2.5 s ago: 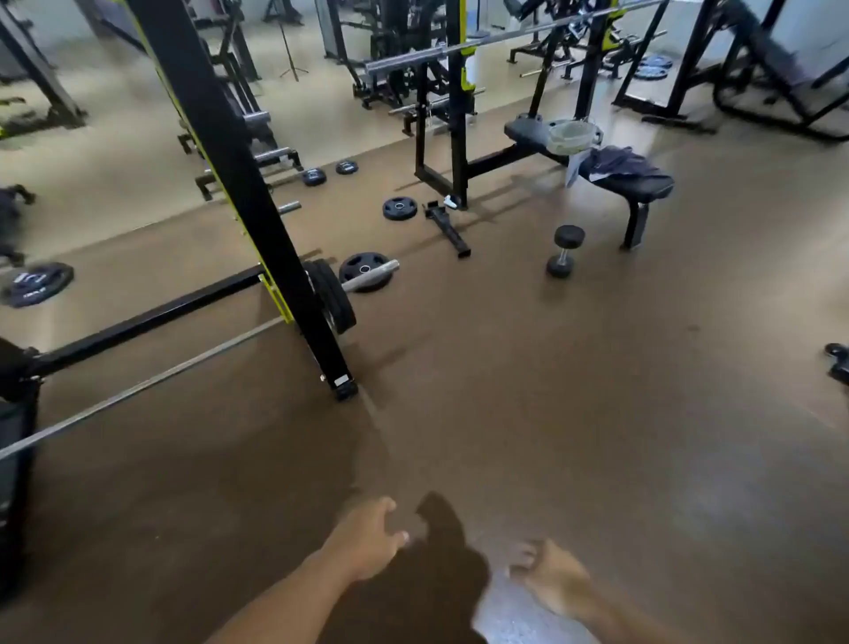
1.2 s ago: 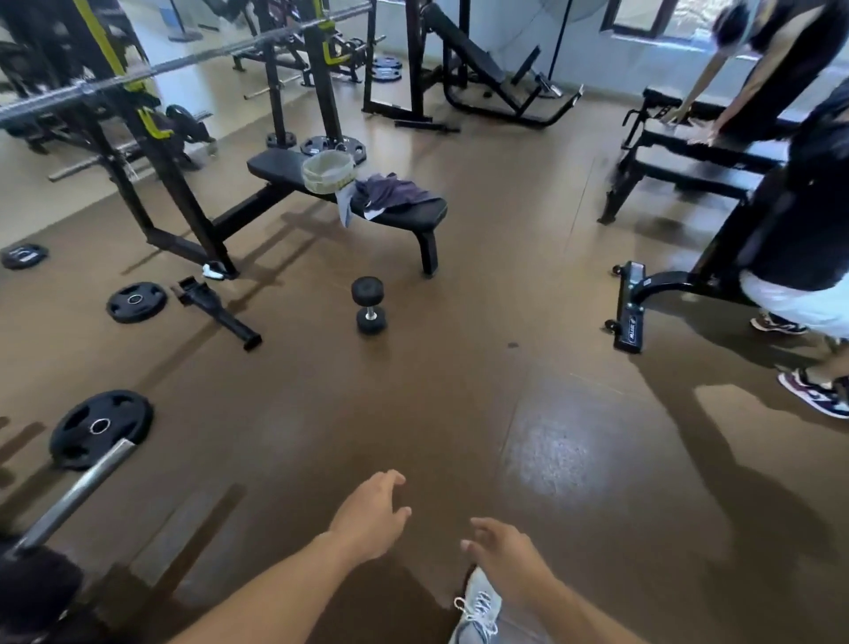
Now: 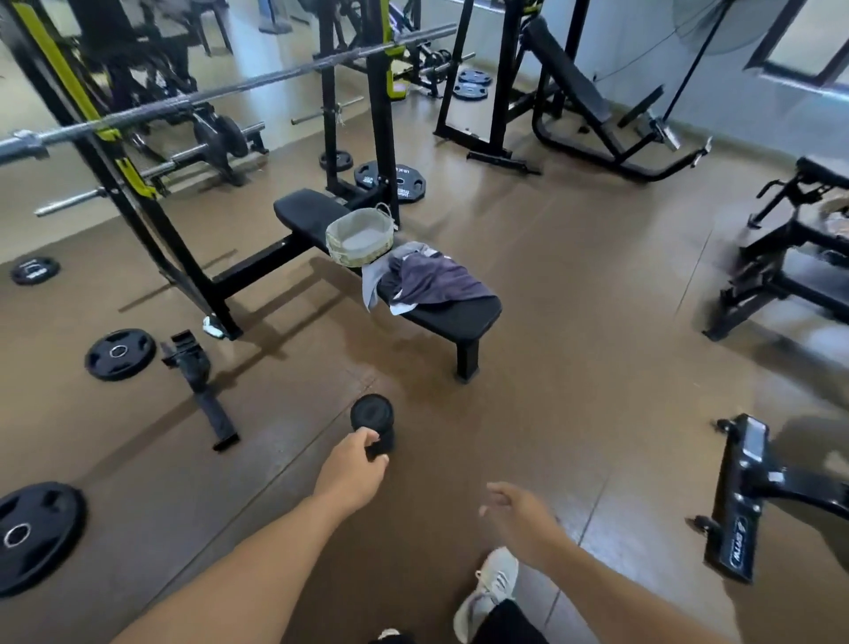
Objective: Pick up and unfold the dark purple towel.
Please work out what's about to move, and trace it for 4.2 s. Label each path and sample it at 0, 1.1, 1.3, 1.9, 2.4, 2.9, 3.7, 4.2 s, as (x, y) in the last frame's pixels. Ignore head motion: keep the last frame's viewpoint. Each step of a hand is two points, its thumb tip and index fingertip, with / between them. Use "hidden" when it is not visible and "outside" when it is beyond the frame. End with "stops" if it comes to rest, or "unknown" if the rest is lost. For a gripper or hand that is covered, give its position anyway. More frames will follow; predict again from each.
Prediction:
left hand: (385, 454)/(378, 438) (210, 316)/(199, 316) (210, 295)/(202, 295) (333, 217)/(328, 217) (397, 228)/(401, 230) (419, 277)/(422, 265) stops
right hand: (483, 514)/(487, 491) (281, 296)/(287, 293) (281, 280)/(287, 278) (380, 228)/(385, 233) (422, 236)/(427, 240) (425, 274)/(435, 267) stops

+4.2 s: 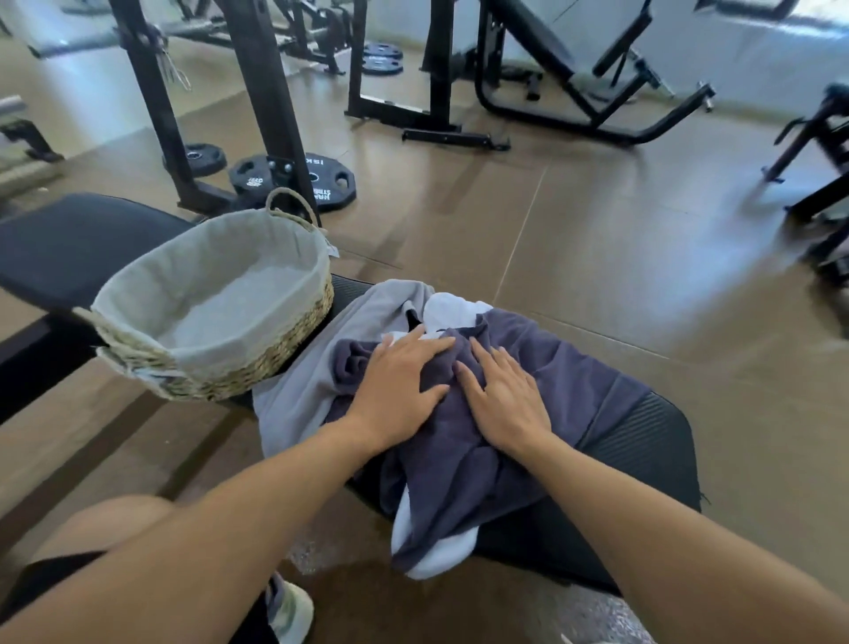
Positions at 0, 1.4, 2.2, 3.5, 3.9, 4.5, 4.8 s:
dark purple towel: (497, 418) (483, 407) (509, 383) (491, 416) (497, 414) (503, 414) (505, 413)
left hand: (443, 386)/(449, 340) (486, 344)/(488, 333) (469, 298)/(464, 294) (474, 338)/(481, 335) (471, 322)/(473, 336) (487, 343)/(484, 351) (483, 345)/(482, 356)
right hand: (461, 365)/(472, 340) (479, 337)/(490, 343) (564, 278)/(571, 299) (495, 340)/(503, 340) stops

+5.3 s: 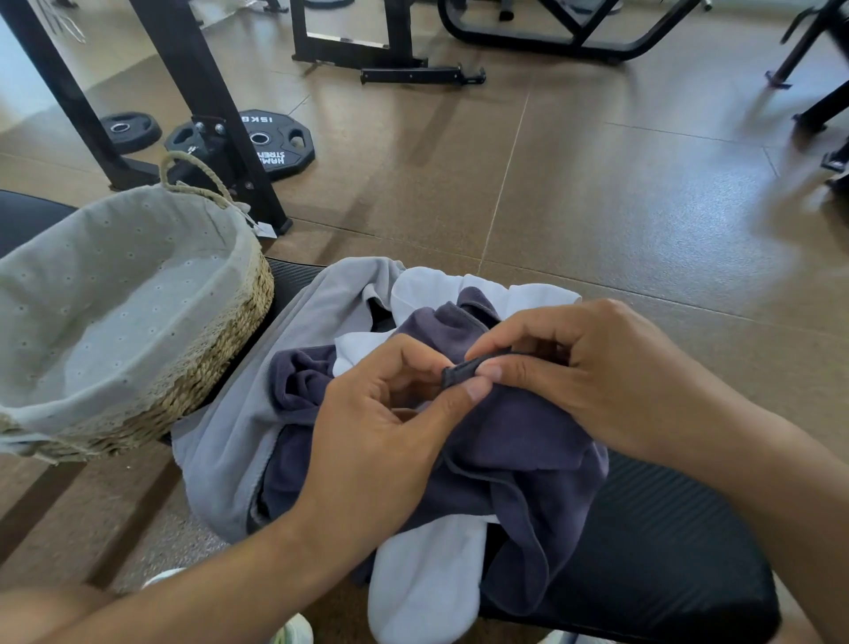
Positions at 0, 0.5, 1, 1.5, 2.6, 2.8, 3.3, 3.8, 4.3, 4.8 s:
dark purple towel: (504, 445) (507, 443) (521, 440) (491, 427) (458, 427) (466, 424) (499, 404) (554, 304) hidden (539, 488)
left hand: (490, 383)/(465, 396) (461, 357)/(426, 379) (444, 183)/(409, 211) (368, 198)/(343, 224) (320, 255)/(310, 274) (335, 276)/(320, 281) (340, 290)/(350, 297) (273, 6)/(287, 17) unknown
right hand: (480, 371)/(466, 367) (482, 377)/(504, 375) (568, 324)/(611, 321) (599, 351)/(582, 344) (591, 336)/(609, 330) (606, 332)/(613, 317) (681, 227)/(690, 227) outside unknown

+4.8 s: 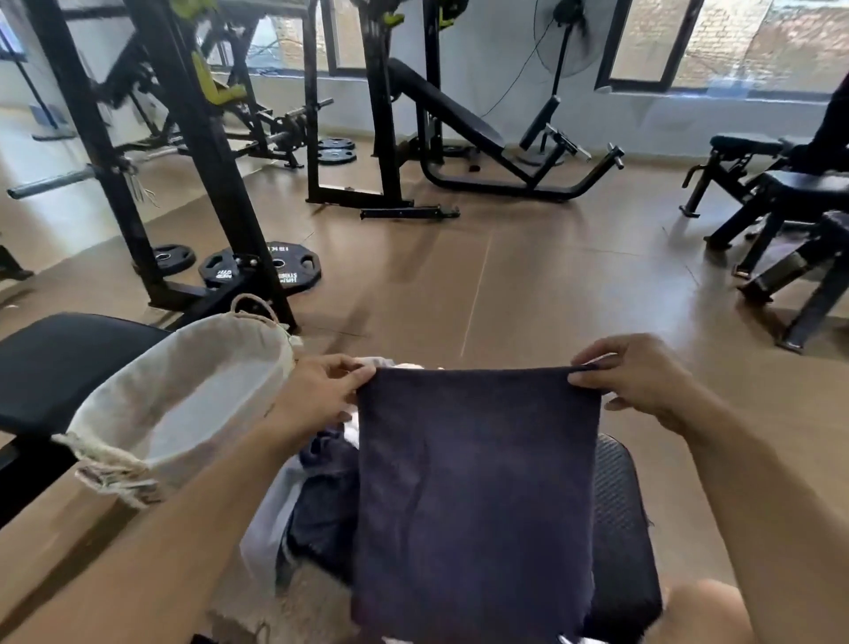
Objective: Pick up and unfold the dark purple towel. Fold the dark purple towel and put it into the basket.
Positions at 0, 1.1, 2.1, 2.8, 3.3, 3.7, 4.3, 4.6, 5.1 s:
dark purple towel: (475, 498) (453, 485) (460, 485) (457, 473) (455, 468) (456, 467) (461, 472) (461, 467) (461, 462)
left hand: (372, 368)/(374, 377) (445, 429)/(444, 409) (494, 471)/(500, 443) (527, 503)/(523, 513) (518, 484)/(526, 513) (528, 498)/(524, 515) (548, 594)/(529, 563) (530, 521)/(524, 524) (533, 516)/(536, 505)
right hand: (569, 381)/(575, 370) (463, 431)/(462, 397) (541, 483)/(556, 478) (539, 506)/(536, 515) (539, 524)/(536, 500) (561, 508)/(562, 498) (560, 551)/(552, 522) (553, 557)/(559, 519) (542, 506)/(543, 519)

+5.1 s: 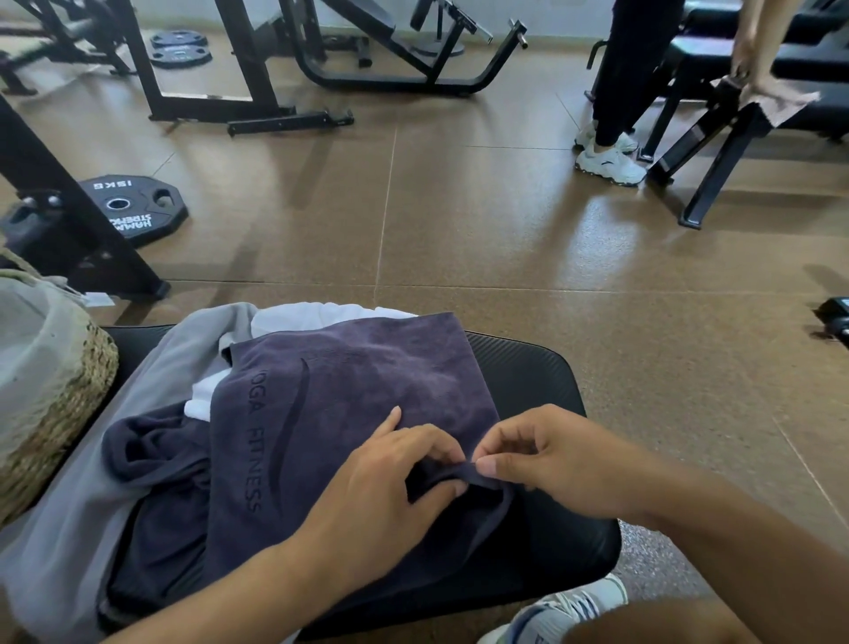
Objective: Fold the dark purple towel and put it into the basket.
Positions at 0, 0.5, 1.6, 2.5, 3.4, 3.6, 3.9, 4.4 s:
dark purple towel: (356, 432) (345, 442) (364, 448) (329, 439) (377, 461) (377, 457) (377, 456) (354, 474)
left hand: (463, 481)/(465, 466) (449, 441)/(459, 465) (488, 592)/(477, 544) (405, 406)/(436, 447) (264, 355)/(240, 351) (263, 355)/(229, 403) (260, 338)/(249, 374) (317, 315)/(313, 336)
right hand: (473, 464)/(476, 482) (455, 487)/(484, 450) (498, 475)/(529, 469) (422, 401)/(419, 369) (424, 327)/(441, 326) (418, 318)/(424, 323) (394, 293)/(396, 298) (339, 303)/(350, 311)

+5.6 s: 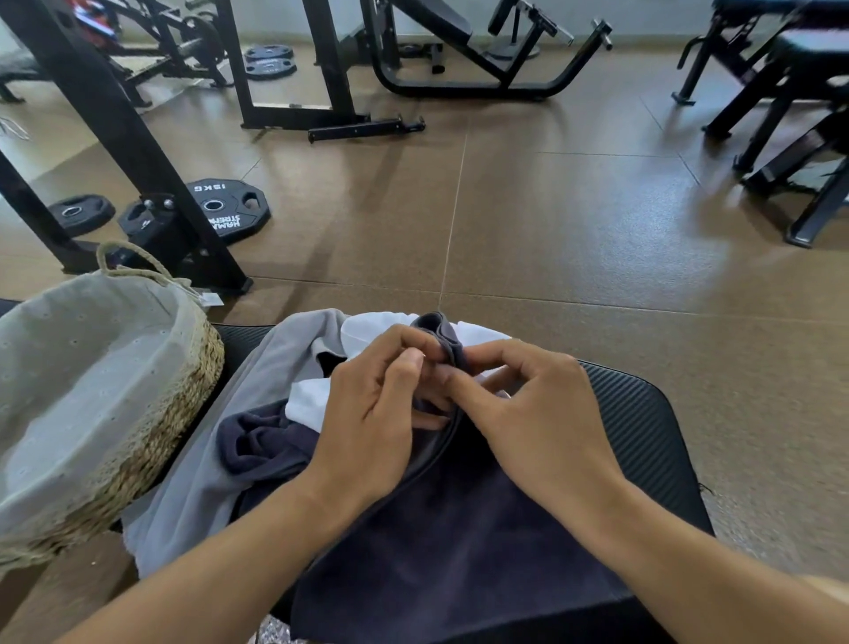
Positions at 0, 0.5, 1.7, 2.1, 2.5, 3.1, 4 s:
dark purple towel: (451, 524) (490, 500) outside outside (586, 533) (599, 463) (602, 478)
left hand: (407, 354)/(443, 362) (430, 345)/(434, 309) unknown
right hand: (433, 367)/(444, 358) (494, 328)/(503, 338) outside outside (606, 366)/(607, 371) (592, 332)/(592, 333) (657, 531)/(709, 553)

